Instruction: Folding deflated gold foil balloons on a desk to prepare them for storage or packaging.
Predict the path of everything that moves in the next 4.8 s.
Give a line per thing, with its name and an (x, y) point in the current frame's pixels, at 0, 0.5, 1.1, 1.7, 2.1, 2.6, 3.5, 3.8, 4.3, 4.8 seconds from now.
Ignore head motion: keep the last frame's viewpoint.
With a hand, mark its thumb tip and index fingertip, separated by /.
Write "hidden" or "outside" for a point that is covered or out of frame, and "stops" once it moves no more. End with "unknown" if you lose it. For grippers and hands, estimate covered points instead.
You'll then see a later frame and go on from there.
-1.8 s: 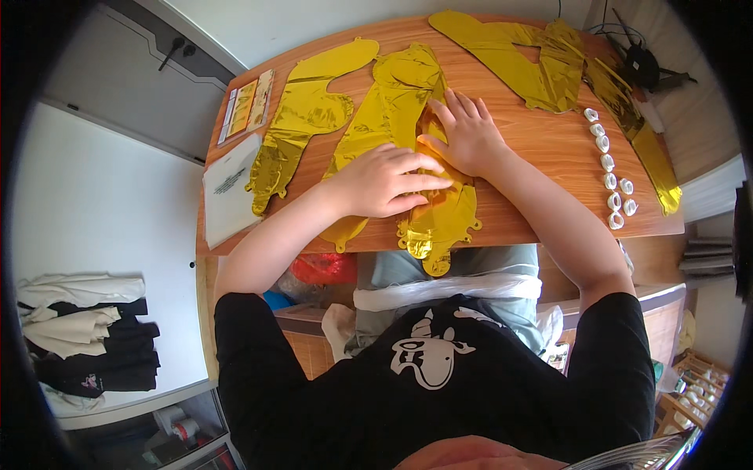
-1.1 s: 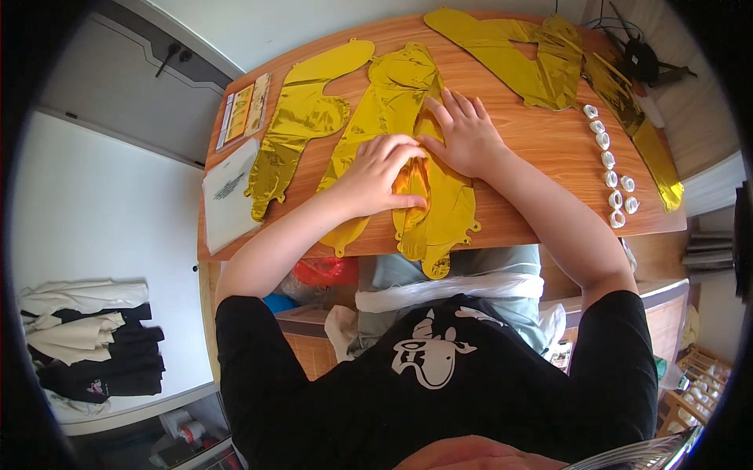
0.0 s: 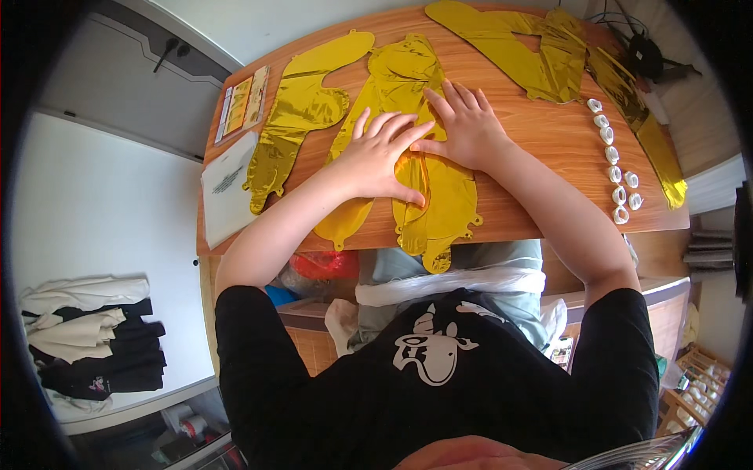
gold foil letter balloon: (412, 141) (409, 144) (405, 144) (396, 147) (420, 146) (422, 148) (427, 146) (427, 144) (428, 146) (434, 147)
left hand: (419, 204)/(428, 122) (406, 220)/(429, 124) (402, 237)/(404, 173) (320, 221)/(310, 206) (425, 191)/(413, 130) (386, 149)/(379, 103) (409, 147)/(406, 103) (406, 147)/(408, 104) (414, 152)/(408, 102) (420, 154)/(413, 101)

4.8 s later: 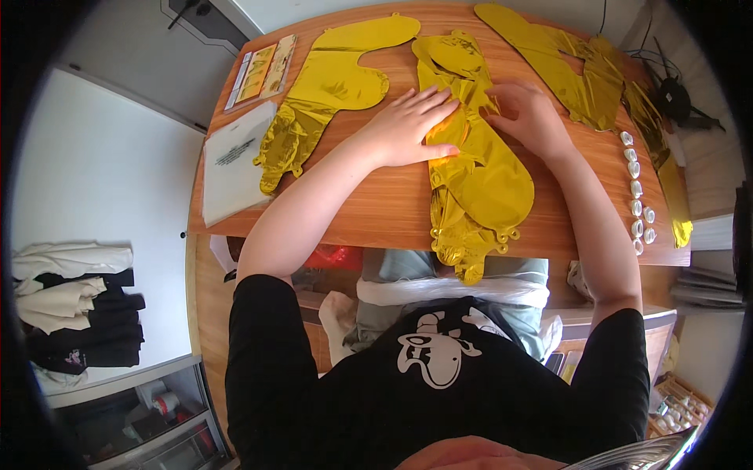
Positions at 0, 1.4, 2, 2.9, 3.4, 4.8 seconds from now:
left hand: (454, 155)/(452, 99) (420, 117)/(421, 74) (418, 115)/(411, 49) (465, 164)/(464, 111) (468, 172)/(473, 116) (470, 157)/(475, 114)
right hand: (494, 115)/(490, 93) (451, 210)/(432, 191) (446, 209)/(428, 190) (502, 134)/(490, 113) (504, 140)/(496, 119) (498, 197)/(487, 182)

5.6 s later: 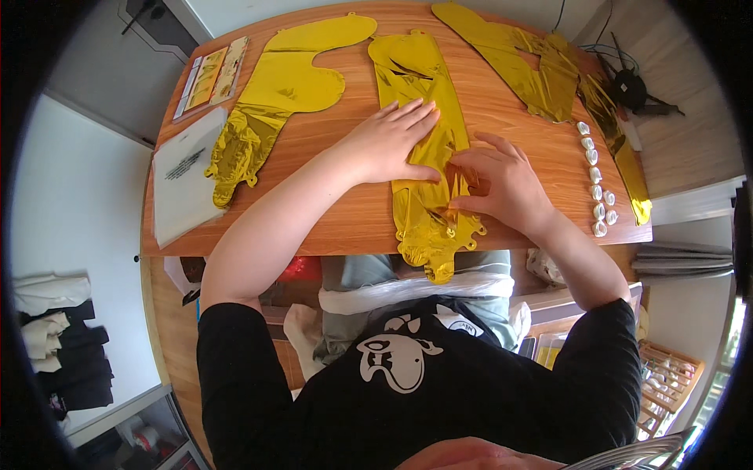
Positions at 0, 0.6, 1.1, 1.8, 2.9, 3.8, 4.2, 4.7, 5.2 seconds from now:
gold foil letter balloon: (426, 148) (425, 149) (427, 149) (433, 191) (439, 205) (438, 205) (442, 210) (441, 180) (439, 163)
right hand: (462, 202)/(458, 163) (453, 234)/(448, 148) (485, 172)/(466, 160) (479, 252)/(461, 218) (487, 257)/(475, 240) (472, 268)/(463, 258) (476, 261)/(468, 246) (469, 220)/(459, 202) (461, 199)/(460, 199)

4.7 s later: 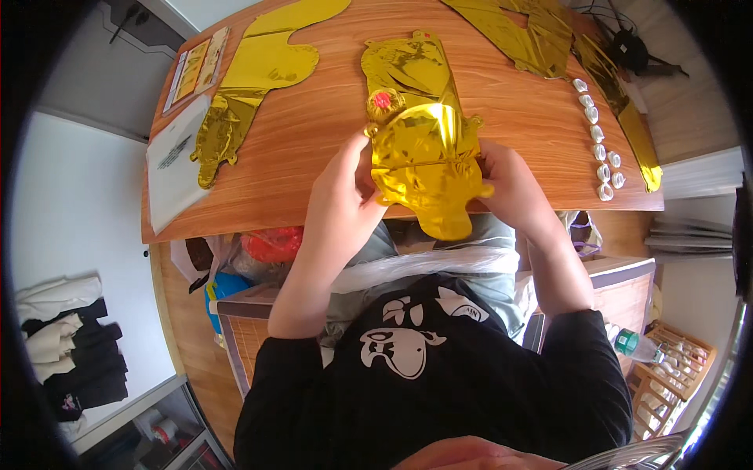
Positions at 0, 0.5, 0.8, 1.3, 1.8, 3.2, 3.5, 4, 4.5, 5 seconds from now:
gold foil letter balloon: (421, 141) (417, 123) (416, 121) (414, 122) (413, 122) (414, 122) (414, 122) (412, 120) (427, 138) (425, 144)
left hand: (392, 186)/(372, 135) (391, 201)/(362, 123) (386, 201)/(363, 129) (380, 209)/(376, 160) (383, 229)/(388, 208) (430, 236)/(438, 198) (429, 234)/(438, 197) (424, 229)/(435, 197) (388, 232)/(397, 225) (378, 227)/(380, 229)
right hand: (457, 183)/(445, 164) (445, 159)/(447, 161) (445, 158)/(450, 161) (445, 156)/(455, 161) (446, 158)/(459, 162) (472, 190)/(493, 174) (473, 190)/(494, 176) (472, 214)/(473, 197) (482, 225)/(482, 220) (486, 226)/(489, 224)

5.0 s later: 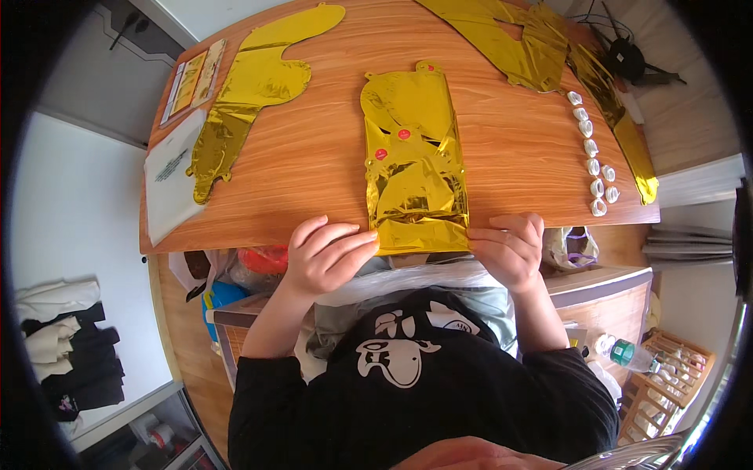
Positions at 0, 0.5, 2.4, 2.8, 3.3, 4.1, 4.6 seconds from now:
gold foil letter balloon: (414, 162) (411, 163) (402, 196) (402, 152) stops
left hand: (368, 245)/(370, 247) (366, 246)/(378, 194) (361, 235)/(375, 204) (359, 202)/(349, 169) (359, 197)/(338, 144) (412, 177)/(409, 134) (421, 191)/(412, 135)
right hand: (476, 243)/(478, 242) (468, 242)/(464, 209) (455, 232)/(436, 212) (445, 185)/(455, 173) (436, 167)/(451, 136) (447, 169)/(464, 127) (456, 187)/(465, 158)

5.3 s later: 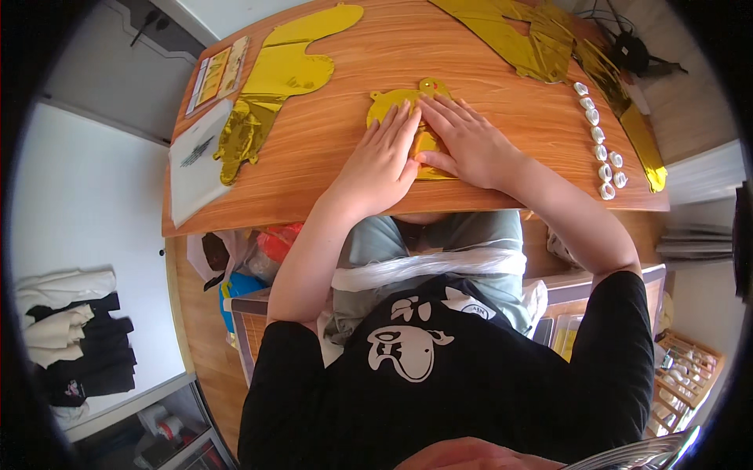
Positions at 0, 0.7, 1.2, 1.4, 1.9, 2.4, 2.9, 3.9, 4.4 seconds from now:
left hand: (424, 157)/(410, 110) (367, 173)/(366, 133) (352, 205)/(371, 184) (356, 210)/(374, 184) (371, 213)/(375, 187) unknown

